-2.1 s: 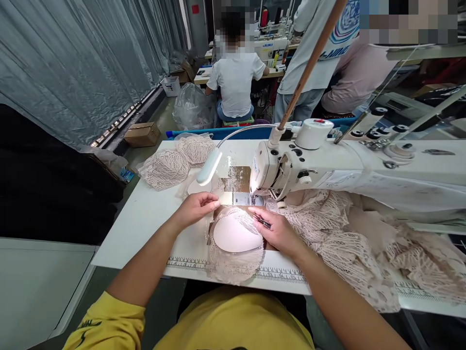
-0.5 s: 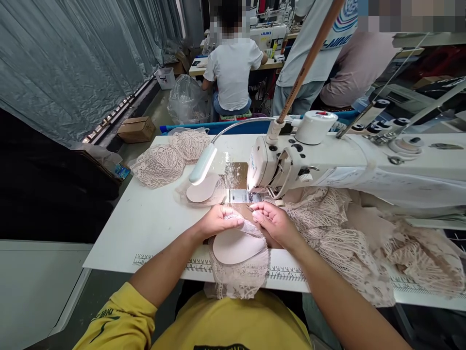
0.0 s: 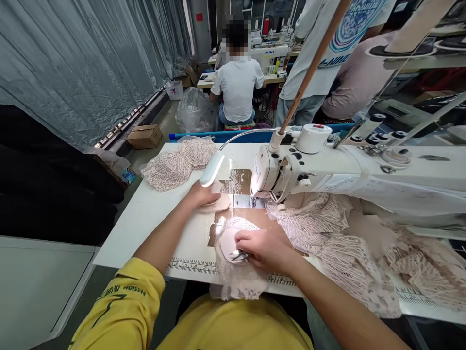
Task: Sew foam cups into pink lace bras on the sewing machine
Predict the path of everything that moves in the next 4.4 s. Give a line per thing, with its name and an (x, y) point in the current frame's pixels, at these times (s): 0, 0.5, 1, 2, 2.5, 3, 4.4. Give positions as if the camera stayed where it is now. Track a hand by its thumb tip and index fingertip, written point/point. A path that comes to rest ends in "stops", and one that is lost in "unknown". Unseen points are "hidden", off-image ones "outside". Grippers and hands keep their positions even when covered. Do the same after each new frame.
pink lace bra cup with foam pad: (240, 255) (265, 261) (268, 268) stops
pink lace bra cup with foam pad: (214, 201) (219, 229) (216, 230) (219, 232) (213, 231) (216, 227) (218, 225)
dark metal thread snips: (240, 256) (255, 214) (252, 213) (250, 216) (253, 228) (248, 216) (247, 218)
left hand: (222, 195)/(219, 181) (231, 206)/(228, 210) (240, 221)/(240, 212) (243, 222)/(238, 226) (218, 221)/(214, 220) (234, 219)/(232, 216) (243, 221)/(231, 224)
right hand: (252, 250)/(245, 256) (246, 217)/(244, 207) (241, 216)/(239, 217) (243, 216)/(241, 219) (242, 224)/(247, 233) (238, 218)/(238, 220) (240, 219)/(238, 217)

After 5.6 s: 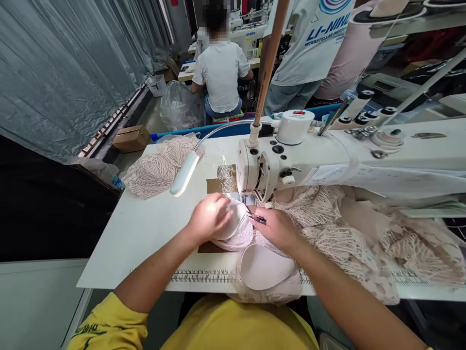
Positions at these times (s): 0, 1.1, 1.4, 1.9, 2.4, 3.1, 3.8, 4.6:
pink lace bra cup with foam pad: (267, 270) (267, 270) (267, 270) (267, 270) (267, 270) (260, 270) (182, 151) (184, 153)
pink lace bra cup with foam pad: (233, 224) (227, 212) (226, 212) (225, 208) (224, 204) (214, 209) (143, 169) (148, 177)
dark metal thread snips: (258, 219) (249, 222) (249, 222) (249, 225) (247, 222) (282, 250) (174, 156) (437, 261)
left hand: (233, 213)/(232, 204) (235, 215)/(241, 202) (235, 214)/(243, 206) (235, 211)/(242, 201) (232, 208)/(240, 198) (215, 205)/(221, 202) (135, 171)/(137, 167) (202, 235)/(207, 219)
right hand: (250, 219)/(257, 226) (253, 223)/(245, 210) (253, 222)/(245, 210) (255, 225)/(242, 214) (255, 221)/(243, 208) (272, 248)/(277, 257) (171, 161)/(165, 156) (409, 261)/(416, 256)

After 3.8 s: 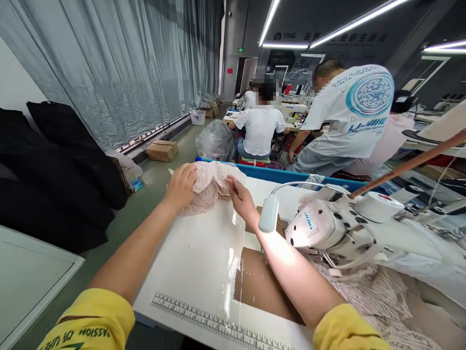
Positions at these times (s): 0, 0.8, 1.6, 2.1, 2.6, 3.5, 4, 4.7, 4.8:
pink lace bra cup with foam pad: hidden hidden outside (323, 334) (267, 298) (236, 238) (241, 244) (260, 259) (260, 259)
pink lace bra cup with foam pad: hidden hidden hidden outside (287, 344) (221, 303) (258, 349) (213, 335) (197, 292)
dark metal thread snips: (234, 187) outside hidden outside outside (353, 312) (302, 322) (309, 315) (328, 318)
left hand: (196, 188)/(198, 185) (241, 278)/(245, 260) outside (319, 310)/(304, 316) unknown
right hand: (232, 190)/(224, 183) outside unknown

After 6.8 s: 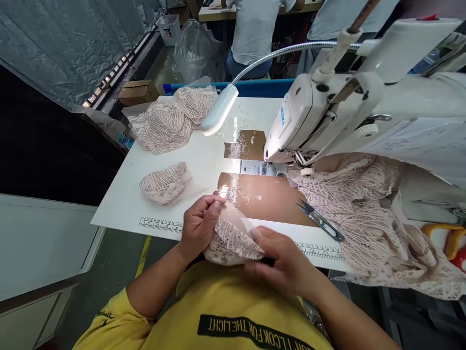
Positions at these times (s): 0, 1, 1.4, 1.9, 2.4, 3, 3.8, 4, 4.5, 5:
pink lace bra cup with foam pad: (232, 238) (240, 247) (246, 243) (243, 223) (236, 247) (239, 247) (248, 240) (248, 232) (238, 177) (246, 191)
left hand: (220, 205)/(223, 205) (237, 234)/(231, 244) (207, 198)/(212, 215) (241, 261)/(236, 254) (238, 244)/(239, 232) (241, 229)/(239, 232) (260, 227)/(252, 227) (246, 197)/(236, 202) (258, 183)/(257, 188) (266, 184)/(264, 187)
right hand: (250, 257)/(250, 253) (255, 234)/(252, 239) (266, 235)/(268, 246) (274, 211)/(271, 215) (245, 232)/(245, 238) (245, 225)/(251, 234) (259, 218)/(265, 227) (265, 204)/(263, 206) (281, 185)/(266, 183) (273, 189)/(262, 188)

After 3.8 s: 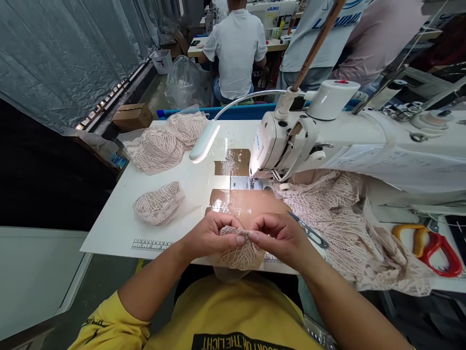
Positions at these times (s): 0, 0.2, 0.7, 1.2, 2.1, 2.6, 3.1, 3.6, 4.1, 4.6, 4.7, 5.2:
pink lace bra cup with foam pad: (237, 254) (243, 243) (234, 189) (248, 197) (240, 176) (226, 182) (199, 211) stops
pink lace bra cup with foam pad: (158, 204) (158, 204) (158, 204) (158, 204) (158, 204) (158, 204) (147, 202) (199, 237) (228, 238) (254, 238) (254, 242) (253, 254)
left hand: (248, 240)/(241, 241) (234, 213)/(226, 218) (247, 198)/(247, 202) (253, 199)/(253, 202) (249, 189)/(253, 186) (241, 189)/(244, 177) (162, 208)/(162, 199) (188, 247)/(196, 230) (212, 256)/(219, 260) (223, 269)/(217, 263) (223, 264)/(221, 239) (230, 239)/(233, 228)
right hand: (246, 232)/(253, 240) (252, 218)/(251, 220) (267, 199)/(254, 197) (261, 203)/(252, 202) (262, 198)/(250, 189) (262, 199)/(251, 191) (260, 200)/(251, 194) (224, 234)/(220, 224) (244, 234)/(234, 223) (272, 223)/(265, 235) (270, 232)/(266, 242) (272, 230)/(274, 244)

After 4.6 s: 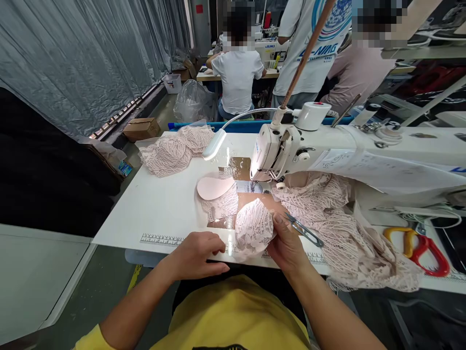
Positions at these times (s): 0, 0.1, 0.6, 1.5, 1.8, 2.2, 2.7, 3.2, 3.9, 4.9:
pink lace bra cup with foam pad: (254, 228) (254, 231) (253, 244) (244, 238) (256, 272) (251, 255) (243, 250) (237, 252) (240, 240) (243, 242)
left hand: (226, 258)/(221, 253) (226, 250)/(225, 228) (233, 229)/(235, 221) (225, 234)/(233, 234) (244, 255)/(248, 251) (246, 241)/(243, 240) (238, 244)/(231, 244) (234, 231)/(237, 225) (224, 239)/(227, 217) (232, 245)/(234, 241)
right hand: (269, 213)/(264, 227) (268, 220)/(265, 233) (270, 222)/(273, 237) (265, 218)/(268, 233) (251, 234)/(250, 244) (251, 243)/(248, 227) (252, 249)/(251, 250) (246, 245)/(249, 252) (245, 237)/(245, 241) (272, 232)/(274, 239)

